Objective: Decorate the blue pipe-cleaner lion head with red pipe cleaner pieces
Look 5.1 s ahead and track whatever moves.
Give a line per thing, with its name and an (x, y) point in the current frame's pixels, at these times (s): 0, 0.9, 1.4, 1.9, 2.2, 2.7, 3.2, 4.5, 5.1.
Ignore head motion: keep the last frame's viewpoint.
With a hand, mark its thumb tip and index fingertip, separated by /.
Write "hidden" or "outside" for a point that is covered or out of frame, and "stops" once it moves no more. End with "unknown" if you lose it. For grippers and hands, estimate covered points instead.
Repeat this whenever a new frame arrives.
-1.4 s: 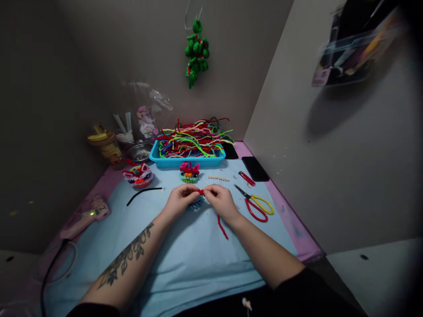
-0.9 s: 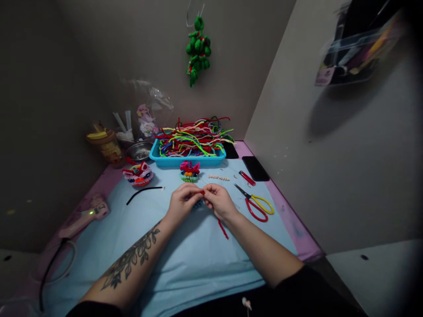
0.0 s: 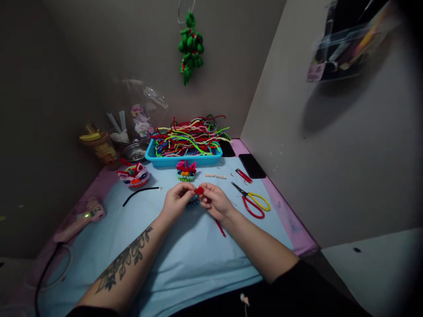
coiled red pipe cleaner piece: (199, 190) (199, 189) (198, 190) (198, 195) (196, 193) (197, 195) (194, 192) (197, 202) (197, 196)
left hand: (195, 191)/(194, 192) (199, 192)/(200, 196) (198, 189)/(195, 199) (198, 196)/(195, 204) (195, 197)/(197, 202) (199, 195)/(197, 201) (194, 192)/(198, 193) (198, 200)/(194, 208) (197, 192)/(197, 199)
right hand: (200, 190)/(202, 191) (200, 186)/(201, 190) (203, 189)/(199, 191) (197, 196)/(199, 195) (197, 194)/(197, 194) (201, 196)/(194, 195) (199, 197)/(193, 194) (200, 201)/(195, 200) (201, 194)/(197, 195)

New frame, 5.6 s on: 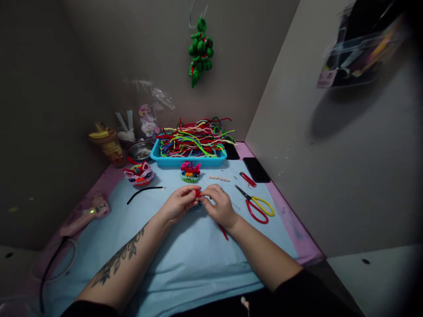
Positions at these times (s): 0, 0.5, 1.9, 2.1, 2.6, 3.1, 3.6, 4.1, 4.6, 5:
coiled red pipe cleaner piece: (198, 194) (203, 195) (200, 193) (200, 194) (201, 193) (200, 194) (200, 198) stops
left hand: (197, 192)/(199, 188) (201, 196)/(200, 193) (201, 194)/(197, 196) (200, 194)/(196, 196) (201, 194)/(197, 197) (200, 194)/(193, 191) (201, 198)/(193, 193) (203, 200)/(197, 199) (202, 199)/(200, 206) (202, 197)/(199, 205)

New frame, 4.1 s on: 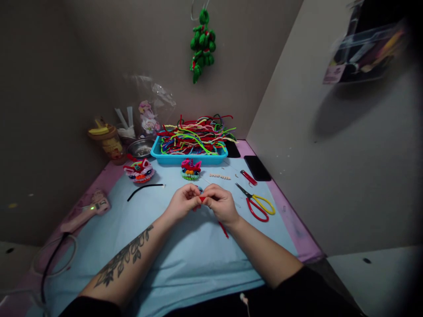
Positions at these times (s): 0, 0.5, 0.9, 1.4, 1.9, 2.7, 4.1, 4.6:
left hand: (204, 198)/(198, 197) (203, 196)/(201, 204) (203, 195)/(200, 202) (204, 195)/(200, 205) (203, 196)/(203, 202) (202, 194)/(199, 203) (202, 201)/(201, 207) (202, 199)/(204, 201)

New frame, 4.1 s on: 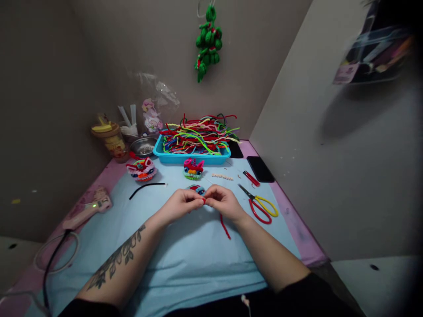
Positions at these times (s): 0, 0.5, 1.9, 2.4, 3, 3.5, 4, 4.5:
coiled red pipe cleaner piece: (204, 200) (204, 198) (206, 200) (199, 199) (194, 195) stops
left hand: (205, 202)/(204, 207) (205, 199)/(207, 202) (205, 197)/(208, 197) (189, 197)/(188, 196) (189, 197)/(193, 196) (193, 198)/(195, 197) (192, 197)/(194, 197) (183, 189)/(184, 187)
right hand: (204, 200)/(205, 199) (205, 197)/(206, 198) (210, 202)/(205, 198) (200, 200)/(197, 198) (198, 196)/(193, 195) (200, 197)/(195, 198) (198, 198)/(196, 199) (206, 195)/(199, 194)

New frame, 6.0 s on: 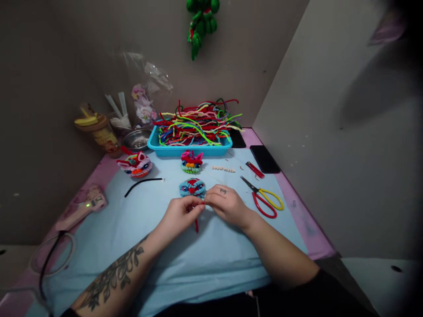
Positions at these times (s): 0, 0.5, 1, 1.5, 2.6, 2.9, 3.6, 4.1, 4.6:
red pipe cleaner strand: (198, 214) (197, 212) (197, 221) (201, 208) (196, 192) (201, 182) (197, 181) (200, 190) (203, 183)
left hand: (204, 206)/(205, 207) (202, 206)/(202, 211) (204, 211)/(202, 218) (204, 210)/(205, 212) (206, 180)/(202, 186) (205, 184)/(205, 192) (199, 183)/(200, 190) (208, 189)/(204, 199) (205, 187)/(204, 192)
right hand: (208, 202)/(203, 204) (207, 209)/(206, 212) (204, 214)/(203, 211) (206, 208)/(207, 210) (209, 181)/(204, 183) (208, 187)/(205, 188) (208, 196)/(198, 185) (209, 191)/(205, 191) (212, 186)/(209, 188)

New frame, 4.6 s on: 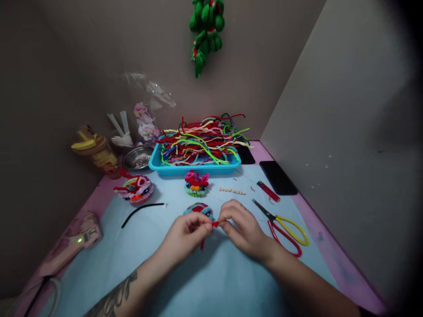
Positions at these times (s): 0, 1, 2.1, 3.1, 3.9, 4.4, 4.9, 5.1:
right hand: (224, 223)/(220, 227) (215, 215)/(218, 221) (220, 222)/(214, 222) (216, 221)/(218, 225) (220, 222)/(212, 219) (220, 224)/(212, 221) (221, 219)/(218, 225) (218, 221)/(221, 226)

